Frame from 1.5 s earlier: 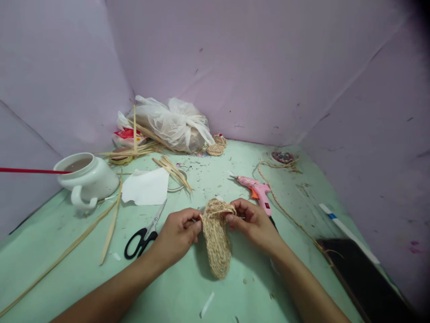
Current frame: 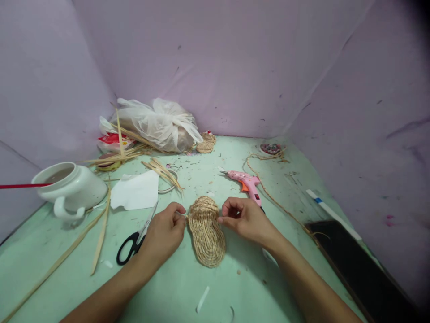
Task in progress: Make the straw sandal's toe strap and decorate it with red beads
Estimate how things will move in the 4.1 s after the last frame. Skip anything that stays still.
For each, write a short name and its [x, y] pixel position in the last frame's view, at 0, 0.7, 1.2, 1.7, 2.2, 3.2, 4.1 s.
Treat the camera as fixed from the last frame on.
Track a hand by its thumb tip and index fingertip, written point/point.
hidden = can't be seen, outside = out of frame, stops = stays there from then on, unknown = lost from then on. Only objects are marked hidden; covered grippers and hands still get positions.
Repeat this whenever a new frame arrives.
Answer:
left hand: [183, 218]/[185, 215] [194, 220]/[196, 221] [191, 222]/[195, 223] [193, 222]/[193, 218] [190, 225]/[200, 205] [191, 222]/[200, 205] [183, 214]/[185, 203]
right hand: [219, 220]/[222, 219] [218, 218]/[214, 216] [217, 224]/[211, 221] [216, 227]/[206, 210] [210, 220]/[206, 211] [212, 212]/[208, 211] [214, 211]/[210, 210]

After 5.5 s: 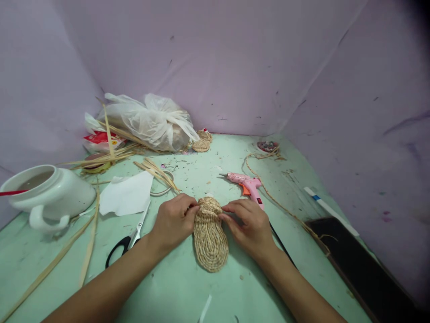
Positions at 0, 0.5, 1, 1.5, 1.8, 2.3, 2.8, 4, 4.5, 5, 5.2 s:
left hand: [196, 206]/[198, 209] [193, 211]/[197, 215] [194, 211]/[197, 216] [194, 212]/[197, 214] [193, 210]/[196, 211] [198, 213]/[206, 205] [198, 212]/[205, 209] [201, 214]/[205, 207] [186, 200]/[189, 194] [183, 208]/[189, 208] [183, 220]/[193, 219]
right hand: [223, 212]/[222, 211] [225, 213]/[221, 214] [223, 211]/[220, 214] [224, 212]/[221, 208] [228, 212]/[223, 210] [223, 212]/[217, 212] [222, 211]/[218, 210] [217, 212]/[212, 207] [213, 213]/[209, 213] [216, 214]/[214, 208] [216, 215]/[213, 210]

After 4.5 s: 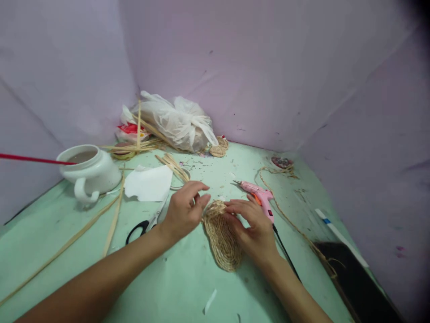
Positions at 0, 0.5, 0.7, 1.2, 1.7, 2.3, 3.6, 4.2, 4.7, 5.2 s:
woven straw sandal: [222, 235] [219, 237] [219, 237] [223, 235] [235, 229] [225, 237] [221, 226] [209, 216] [205, 211] [204, 206]
pink hot glue gun: [260, 196] [260, 196] [260, 196] [260, 196] [260, 196] [260, 196] [260, 196] [261, 195] [266, 217] [318, 222]
left hand: [207, 197]/[210, 192] [201, 204]/[207, 205] [198, 215]/[207, 216] [206, 220]/[212, 216] [211, 215]/[216, 212] [220, 221]/[220, 217] [231, 225]/[215, 201] [218, 219]/[211, 198] [201, 198]/[215, 197] [199, 193]/[212, 189]
right hand: [229, 214]/[225, 212] [231, 215]/[229, 210] [230, 216]/[229, 211] [225, 236]/[235, 232] [236, 236]/[235, 227] [234, 233]/[230, 222] [218, 256]/[219, 221] [259, 211]/[260, 213] [265, 229]/[256, 219] [277, 242]/[273, 226]

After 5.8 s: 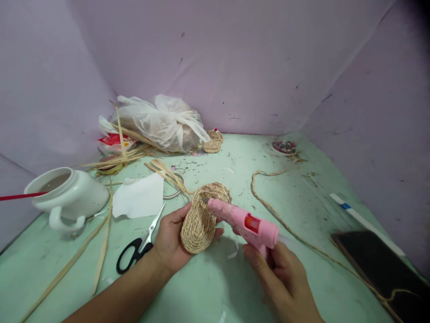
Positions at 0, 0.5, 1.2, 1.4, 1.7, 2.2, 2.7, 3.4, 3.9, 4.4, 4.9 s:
woven straw sandal: [203, 217] [204, 218] [205, 219] [209, 222] [208, 228] [208, 232] [208, 235] stops
pink hot glue gun: [247, 225] [246, 225] [249, 226] [251, 227] [249, 232] [235, 233] [233, 233] [235, 234] [237, 229] [242, 225] [243, 228]
left hand: [195, 203]/[207, 200] [197, 206]/[206, 200] [200, 208]/[208, 201] [207, 212]/[210, 205] [203, 218]/[200, 221] [191, 218]/[191, 227] [191, 220]/[193, 227] [191, 221]/[193, 227] [192, 221]/[192, 226] [193, 221]/[195, 228] [193, 222]/[196, 230]
right hand: [247, 247]/[240, 241] [245, 248]/[240, 254] [248, 245]/[244, 249] [250, 248]/[243, 242] [249, 253]/[241, 248] [240, 254]/[235, 254] [239, 253]/[232, 236] [240, 254]/[233, 243] [240, 249]/[237, 251] [242, 250]/[243, 255] [244, 251]/[246, 258]

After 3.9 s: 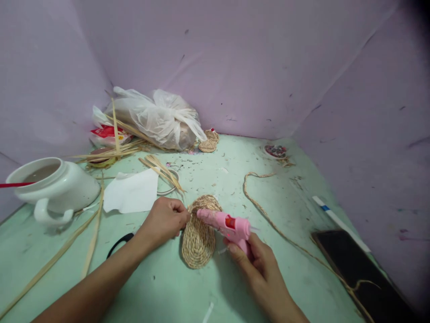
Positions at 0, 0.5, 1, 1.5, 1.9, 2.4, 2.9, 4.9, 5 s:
pink hot glue gun: [228, 226] [234, 222] [236, 225] [241, 226] [244, 232] [273, 226] [261, 206] [252, 198] [250, 198]
left hand: [185, 217]/[186, 223] [187, 218]/[188, 225] [186, 219]/[189, 226] [188, 219]/[187, 226] [182, 215]/[181, 218] [189, 214]/[178, 224] [193, 219]/[187, 223] [193, 225]/[191, 228] [191, 225]/[192, 230]
right hand: [231, 245]/[227, 247] [233, 246]/[233, 250] [234, 246]/[235, 253] [238, 249]/[236, 254] [245, 253]/[252, 268] [268, 247]/[262, 253] [259, 217]/[263, 234] [252, 204]/[253, 206] [251, 209]/[255, 203]

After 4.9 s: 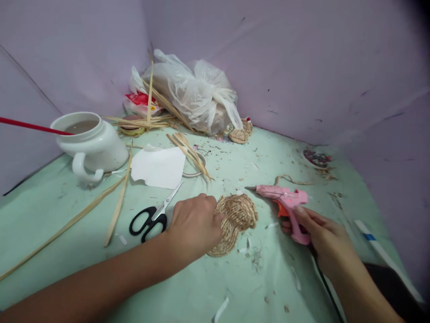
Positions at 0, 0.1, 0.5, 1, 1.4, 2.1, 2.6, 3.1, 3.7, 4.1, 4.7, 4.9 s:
woven straw sandal: [230, 223] [232, 229] [245, 227] [252, 241] [253, 246] [255, 247] [234, 244] [234, 244] [236, 244] stops
left hand: [218, 214]/[213, 217] [215, 214]/[215, 219] [219, 213]/[222, 219] [234, 220]/[237, 226] [237, 229]/[250, 229] [236, 229]/[246, 232] [236, 222]/[232, 221] [228, 225]/[229, 225] [226, 227]/[227, 231] [226, 228]/[226, 232] [230, 229]/[228, 228] [229, 229]/[226, 231]
right hand: [289, 210]/[287, 212] [287, 214]/[289, 209] [293, 220]/[277, 212] [281, 241]/[269, 228] [269, 240]/[265, 228] [268, 237]/[260, 230] [257, 232]/[255, 213] [255, 236]/[244, 226] [251, 237]/[244, 228] [253, 237]/[244, 228] [251, 237]/[244, 229] [255, 239]/[244, 229]

